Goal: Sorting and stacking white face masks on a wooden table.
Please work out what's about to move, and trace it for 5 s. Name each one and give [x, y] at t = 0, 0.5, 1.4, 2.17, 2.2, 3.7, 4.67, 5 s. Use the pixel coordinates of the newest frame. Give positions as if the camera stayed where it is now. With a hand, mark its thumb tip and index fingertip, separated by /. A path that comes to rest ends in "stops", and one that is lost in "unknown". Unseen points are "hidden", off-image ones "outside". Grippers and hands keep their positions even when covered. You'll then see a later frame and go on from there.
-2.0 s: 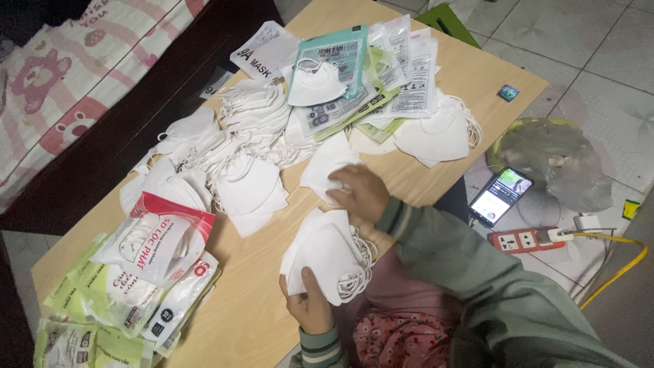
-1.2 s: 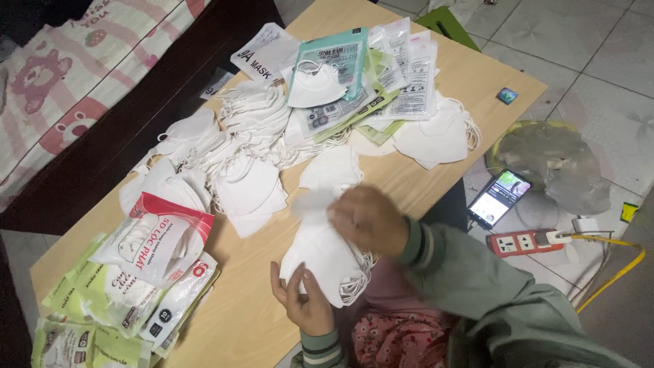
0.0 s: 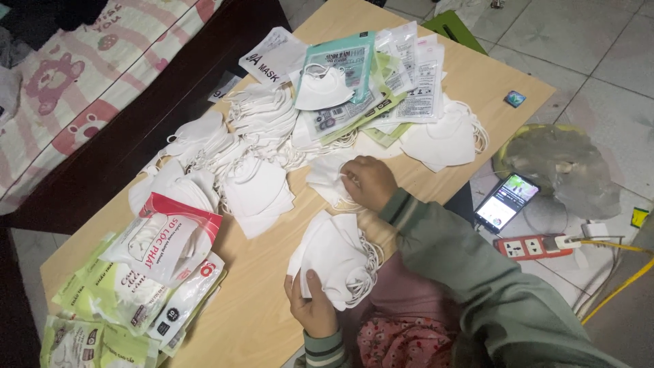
stack of white face masks: [335, 259] [322, 256] [335, 258] [336, 257] [335, 257] [334, 268] [334, 257] [335, 271]
white face mask: [330, 178] [330, 248] hidden hidden hidden hidden hidden hidden
white face mask: hidden hidden hidden hidden hidden [342, 173] [334, 169] [312, 221]
left hand: [312, 275]/[308, 267] [307, 277]/[304, 265] [313, 277]/[301, 262] [311, 276]/[309, 266] [311, 276]/[310, 267] [311, 280]/[311, 263] [308, 274]/[310, 265] [312, 277]/[293, 263]
right hand: [345, 179]/[344, 176] [340, 270]/[337, 264] [345, 203]/[342, 196] [345, 193]/[339, 182] [345, 192]/[340, 182] [349, 214]/[338, 205] [349, 178]/[346, 174] [350, 238]/[339, 226]

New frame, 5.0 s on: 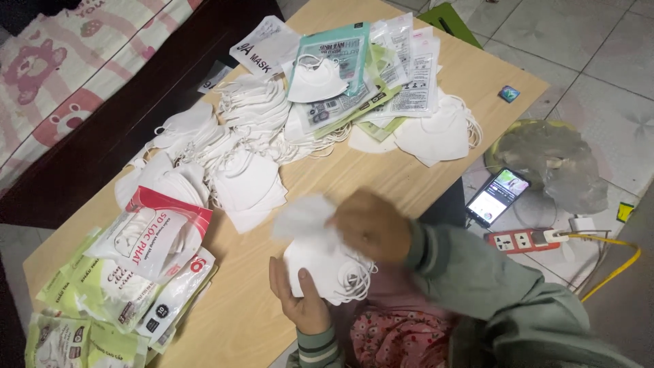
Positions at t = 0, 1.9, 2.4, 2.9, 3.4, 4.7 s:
stack of white face masks: [327, 269] [346, 146] [325, 162] [306, 181] stops
stack of white face masks: hidden [302, 269] [317, 259] [327, 260] [317, 266] [325, 271]
white face mask: hidden hidden [328, 174] [313, 200] hidden hidden
left hand: [304, 275]/[285, 261] [284, 289]/[279, 274] [306, 267]/[297, 256] [307, 269]/[306, 253] [302, 271]/[303, 262] [297, 272]/[304, 267]
right hand: [343, 236]/[331, 224] [331, 199]/[329, 176] [343, 191]/[349, 171] [341, 209]/[342, 198] [344, 193]/[346, 166] [333, 219]/[330, 217]

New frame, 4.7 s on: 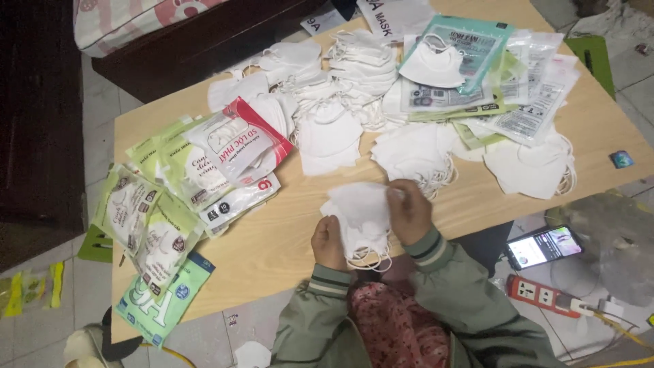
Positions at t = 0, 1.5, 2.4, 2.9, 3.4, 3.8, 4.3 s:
stack of white face masks: [356, 230] [348, 219] [350, 213] [348, 213] [350, 212] [352, 213] [350, 220]
white face mask: hidden hidden [400, 150] [353, 204] hidden hidden hidden
white face mask: hidden hidden hidden hidden [402, 146] [406, 144] [353, 211]
left hand: [330, 219]/[337, 219] [332, 215]/[333, 206] [333, 213]/[313, 196] [323, 211]/[327, 202] [328, 212]/[327, 204] [332, 214]/[333, 203] [327, 215]/[334, 211]
right hand: [393, 189]/[389, 185] [417, 149]/[423, 139] [418, 155]/[430, 131] [370, 191]/[374, 183] [427, 144]/[445, 118] [434, 139]/[441, 126] [371, 195]/[371, 181]

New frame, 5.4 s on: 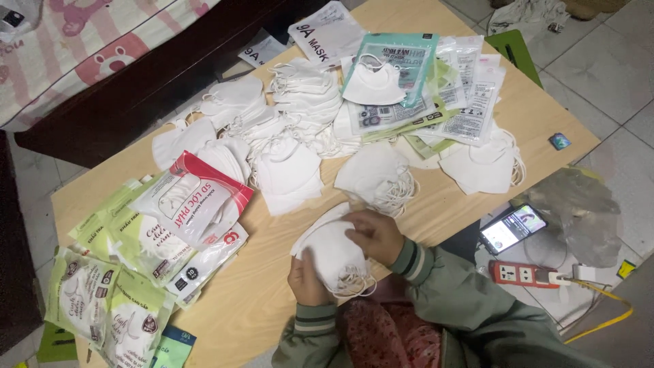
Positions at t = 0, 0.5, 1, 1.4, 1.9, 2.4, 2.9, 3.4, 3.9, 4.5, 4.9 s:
white face mask: hidden [364, 172] [365, 172] [364, 174] [329, 238] [338, 223] hidden hidden hidden hidden hidden
white face mask: hidden hidden hidden hidden hidden hidden [369, 168] [364, 174] [340, 235] hidden hidden
left hand: [304, 256]/[310, 243] [309, 253]/[311, 242] [310, 252]/[310, 242] [315, 253]/[308, 240] [309, 251]/[308, 240] [297, 251]/[299, 238] [311, 251]/[302, 239] [314, 254]/[309, 242] [308, 255]/[316, 242] [316, 255]/[317, 252] [317, 255]/[312, 259]
right hand: [351, 229]/[347, 214] [380, 166]/[387, 134] [382, 167]/[382, 149] [384, 168]/[385, 156] [348, 225]/[346, 209] [367, 208]/[370, 203] [346, 208]/[347, 191] [377, 181]/[376, 174] [347, 240]/[344, 234] [374, 197]/[374, 186] [364, 226]/[361, 214]

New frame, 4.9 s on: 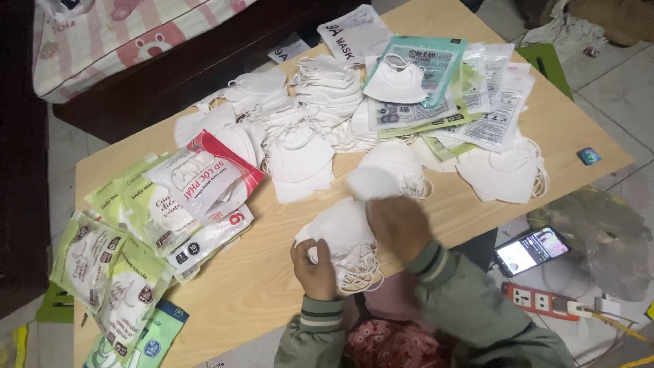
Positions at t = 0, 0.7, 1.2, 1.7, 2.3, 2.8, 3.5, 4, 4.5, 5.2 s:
stack of white face masks: [339, 241] [342, 239] [335, 244] [339, 237] [328, 239] [333, 243] [332, 246] [349, 235] [324, 238] [338, 238]
white face mask: [378, 174] [384, 165] [353, 205] hidden hidden hidden hidden hidden hidden hidden
white face mask: hidden hidden hidden hidden [376, 196] [333, 235] [328, 239] [297, 245] [322, 234] hidden
left hand: [323, 241]/[318, 244] [328, 242]/[324, 232] [318, 238]/[321, 230] [313, 240]/[319, 232] [295, 258]/[282, 240] [303, 254]/[297, 235] [303, 257]/[296, 249] [278, 263]/[260, 246] [304, 257]/[300, 239] [322, 246]/[296, 227]
right hand: [373, 216]/[371, 203] [392, 193]/[388, 179] [361, 227]/[358, 220] [367, 214]/[376, 188] [404, 200]/[413, 176] [363, 231]/[364, 208] [362, 232]/[364, 206] [358, 236]/[354, 219] [339, 250]/[334, 235] [388, 186]/[388, 181]

